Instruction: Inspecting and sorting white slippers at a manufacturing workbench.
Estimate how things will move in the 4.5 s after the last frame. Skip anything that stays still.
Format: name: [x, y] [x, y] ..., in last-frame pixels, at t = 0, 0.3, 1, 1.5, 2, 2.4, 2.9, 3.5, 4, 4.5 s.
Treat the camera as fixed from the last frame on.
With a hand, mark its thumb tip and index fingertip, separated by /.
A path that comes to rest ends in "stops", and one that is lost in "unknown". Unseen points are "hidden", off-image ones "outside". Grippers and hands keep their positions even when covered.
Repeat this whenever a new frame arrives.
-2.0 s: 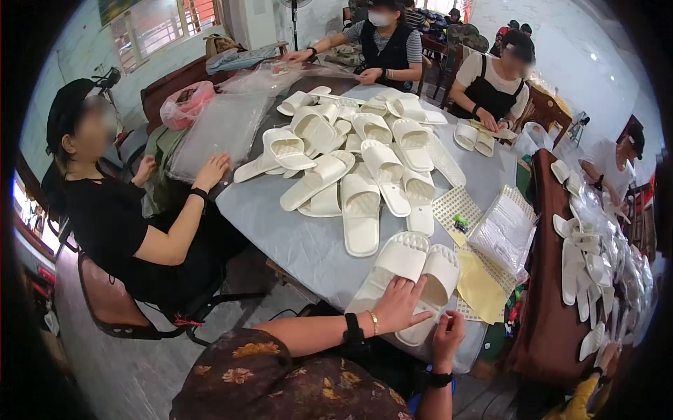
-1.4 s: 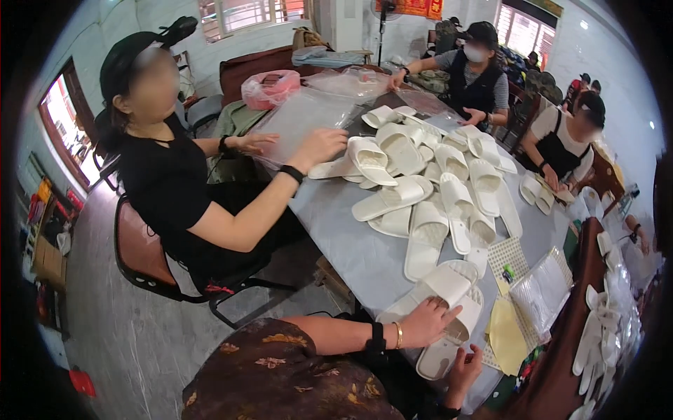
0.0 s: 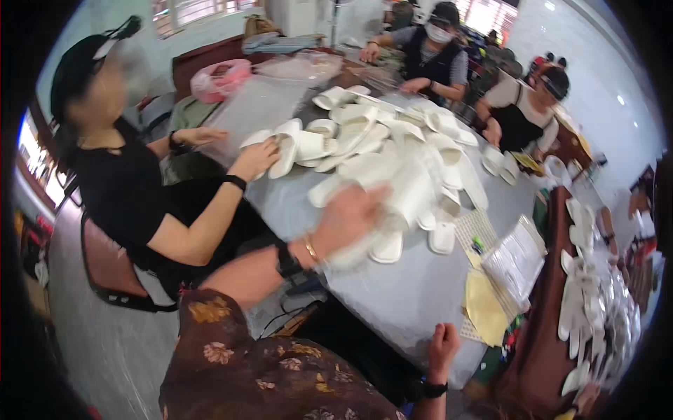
white slipper: [370, 210] [344, 100] hidden hidden hidden hidden hidden hidden hidden hidden
white slipper: [405, 208] [372, 106] hidden hidden hidden hidden hidden hidden hidden hidden
white slipper: hidden hidden hidden [566, 310] [580, 326] [578, 310] [384, 288] [385, 288] [379, 282] [395, 288]
white slipper: hidden hidden hidden hidden hidden [567, 343] [449, 271] [430, 272] [450, 312] [437, 314]
left hand: [377, 218]/[386, 190] [350, 128]/[346, 100] [378, 278]/[386, 257] [379, 262]/[386, 247] [366, 262]/[374, 246] [396, 301]/[408, 279] [379, 284]/[384, 274] [379, 288]/[382, 277] [375, 281]/[379, 271] [389, 294]/[387, 264]
right hand: [440, 326]/[439, 329] [429, 320]/[428, 324] [558, 333]/[566, 337] [563, 327]/[562, 327] [587, 350]/[585, 344] [558, 378]/[560, 355] [396, 328]/[398, 325] [429, 278]/[437, 274] [451, 308]/[453, 308] [444, 317]/[452, 311]

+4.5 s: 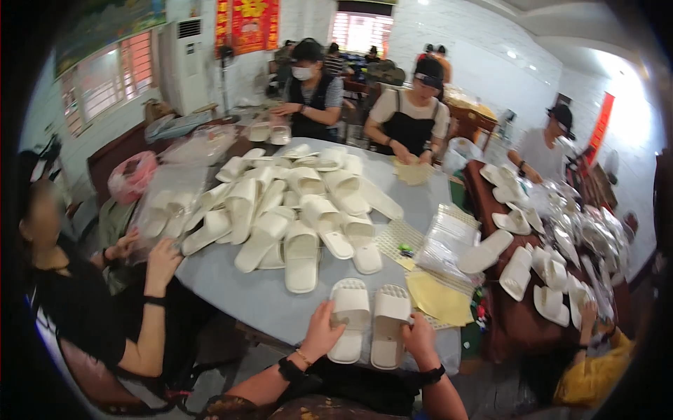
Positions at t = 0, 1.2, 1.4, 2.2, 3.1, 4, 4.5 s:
left hand: [345, 326]/[332, 301] [355, 323]/[348, 300] [346, 323]/[341, 300] [373, 352]/[378, 334] stops
right hand: [407, 324]/[412, 317] [471, 227]/[466, 210] [429, 375]/[390, 350] [389, 340]/[389, 336] [394, 339]/[393, 337] [394, 343]/[397, 343] [392, 338]/[397, 334]

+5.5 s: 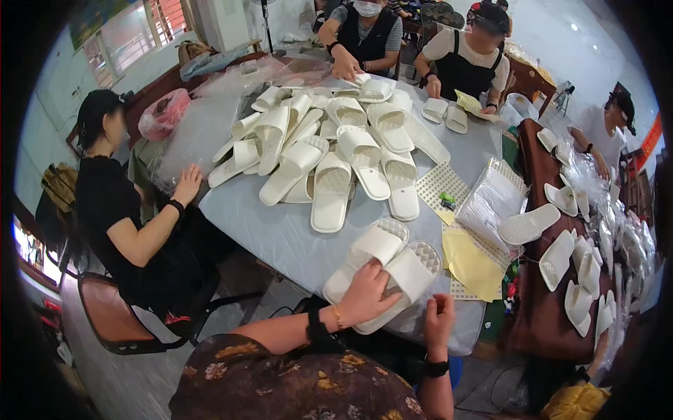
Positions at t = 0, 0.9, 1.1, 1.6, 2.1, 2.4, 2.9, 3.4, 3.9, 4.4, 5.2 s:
white slipper: [556, 259] [556, 259] [553, 253] [577, 215] [397, 280] [363, 275] [359, 293] [361, 298] [358, 303] [352, 281] [349, 280]
white slipper: [529, 225] [529, 225] [529, 225] [557, 251] [450, 271] [392, 275] [383, 261] [386, 263] [395, 277] [409, 285] [409, 285]
left hand: [395, 294]/[387, 272] [336, 254]/[343, 237] [350, 294]/[357, 280] [373, 304]/[384, 276] [352, 270]/[373, 268] [317, 253]/[345, 250] [335, 264]/[346, 259] [343, 276]/[356, 258] [348, 272]/[363, 261] [352, 256]/[341, 230] [347, 265]/[338, 232]
right hand: [431, 300]/[434, 297] [542, 280]/[560, 272] [548, 252]/[570, 240] [593, 205]/[587, 203] [409, 288]/[415, 263] [373, 293]/[377, 271] [405, 276]/[415, 259] [388, 285]/[399, 259] [404, 276]/[407, 270] [472, 218]/[492, 183] [581, 275]/[582, 242]

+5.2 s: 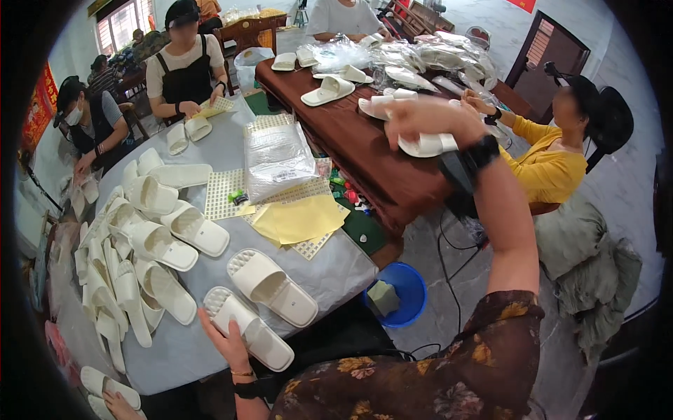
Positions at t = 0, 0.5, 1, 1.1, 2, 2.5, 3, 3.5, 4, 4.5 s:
white slipper: [248, 328] [257, 326] [259, 321] [261, 322] [241, 310] [231, 303] stops
left hand: [231, 323]/[201, 309] [243, 311]/[215, 304] [247, 306]/[218, 298] [253, 310]/[222, 302] [231, 316]/[214, 297] [286, 323]/[275, 303] [288, 322]/[275, 302] [287, 322]/[275, 303] [281, 321]/[270, 306] [283, 297]/[256, 284]
right hand: [392, 133]/[367, 109] [465, 120]/[457, 110] [374, 211]/[349, 200] [345, 235]/[322, 222] [294, 280]/[288, 263] [299, 303]/[294, 299] [299, 303]/[296, 298] [293, 297]/[295, 293] [297, 294]/[295, 284] [300, 300]/[296, 283]

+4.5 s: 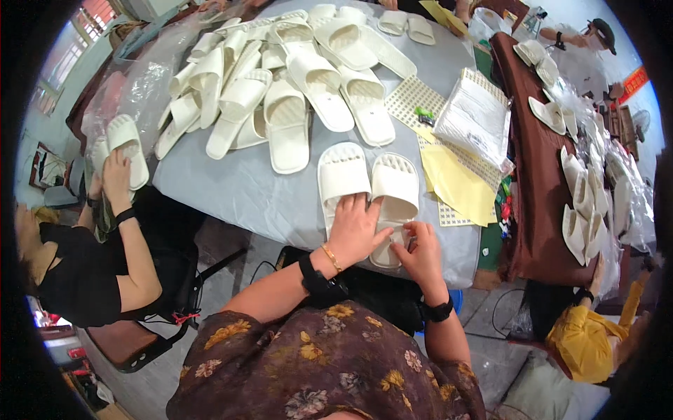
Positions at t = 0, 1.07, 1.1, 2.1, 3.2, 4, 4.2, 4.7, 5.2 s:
white slipper: [575, 234] [575, 234] [575, 234] [632, 198] [337, 201] [334, 193] [333, 194] [335, 190] [335, 188]
white slipper: hidden hidden hidden [605, 235] [392, 202] stops
left hand: [391, 229]/[381, 197] [253, 93]/[247, 71] [256, 101]/[251, 77] [352, 231]/[352, 200] [324, 194]/[314, 173] [390, 251]/[397, 240] [392, 245]/[394, 239] [384, 246]/[392, 228] [380, 250]/[388, 223]
right hand: [396, 243]/[408, 228] [538, 216]/[544, 210] [553, 221]/[562, 217] [637, 232]/[638, 219] [419, 204]/[423, 190] [418, 240]/[420, 233] [414, 241]/[416, 234] [402, 244]/[404, 239] [404, 240]/[406, 238]

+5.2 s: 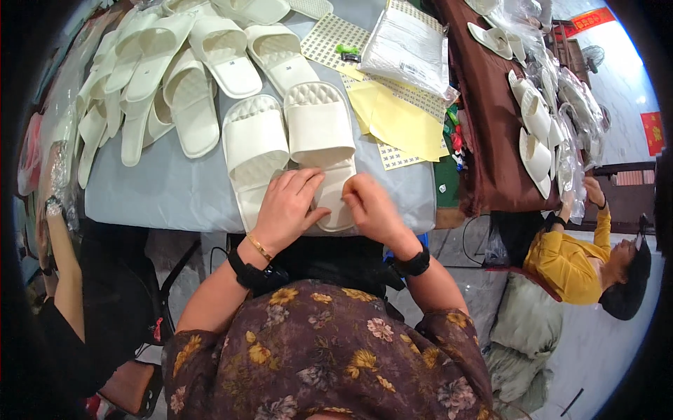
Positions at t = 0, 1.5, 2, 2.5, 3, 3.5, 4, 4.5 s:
white slipper: [256, 155] [256, 156] [211, 133] [152, 1] hidden hidden hidden hidden
white slipper: [321, 149] [320, 155] [280, 138] [154, 52] hidden hidden hidden hidden
white slipper: [535, 162] [535, 162] [535, 162] [535, 162] [535, 162] [532, 159] [505, 132] [506, 137]
white slipper: hidden hidden hidden hidden [541, 119] [541, 119] [541, 119] [531, 110]
white slipper: [282, 59] [282, 59] [282, 59] [282, 59] [282, 59] [282, 54] [252, 48] [259, 61]
left hand: [323, 210]/[323, 179] [317, 186]/[299, 160] [283, 163]/[251, 142] [240, 77]/[237, 47] [258, 98]/[265, 86] [301, 109]/[314, 90] [251, 98]/[260, 92] [277, 175]/[279, 145]
right hand: [346, 193]/[347, 190] [353, 177]/[358, 170] [358, 177]/[361, 171] [354, 176]/[357, 170] [359, 172]/[360, 167] [531, 163]/[547, 165] [523, 131]/[531, 129] [532, 133]/[525, 119]

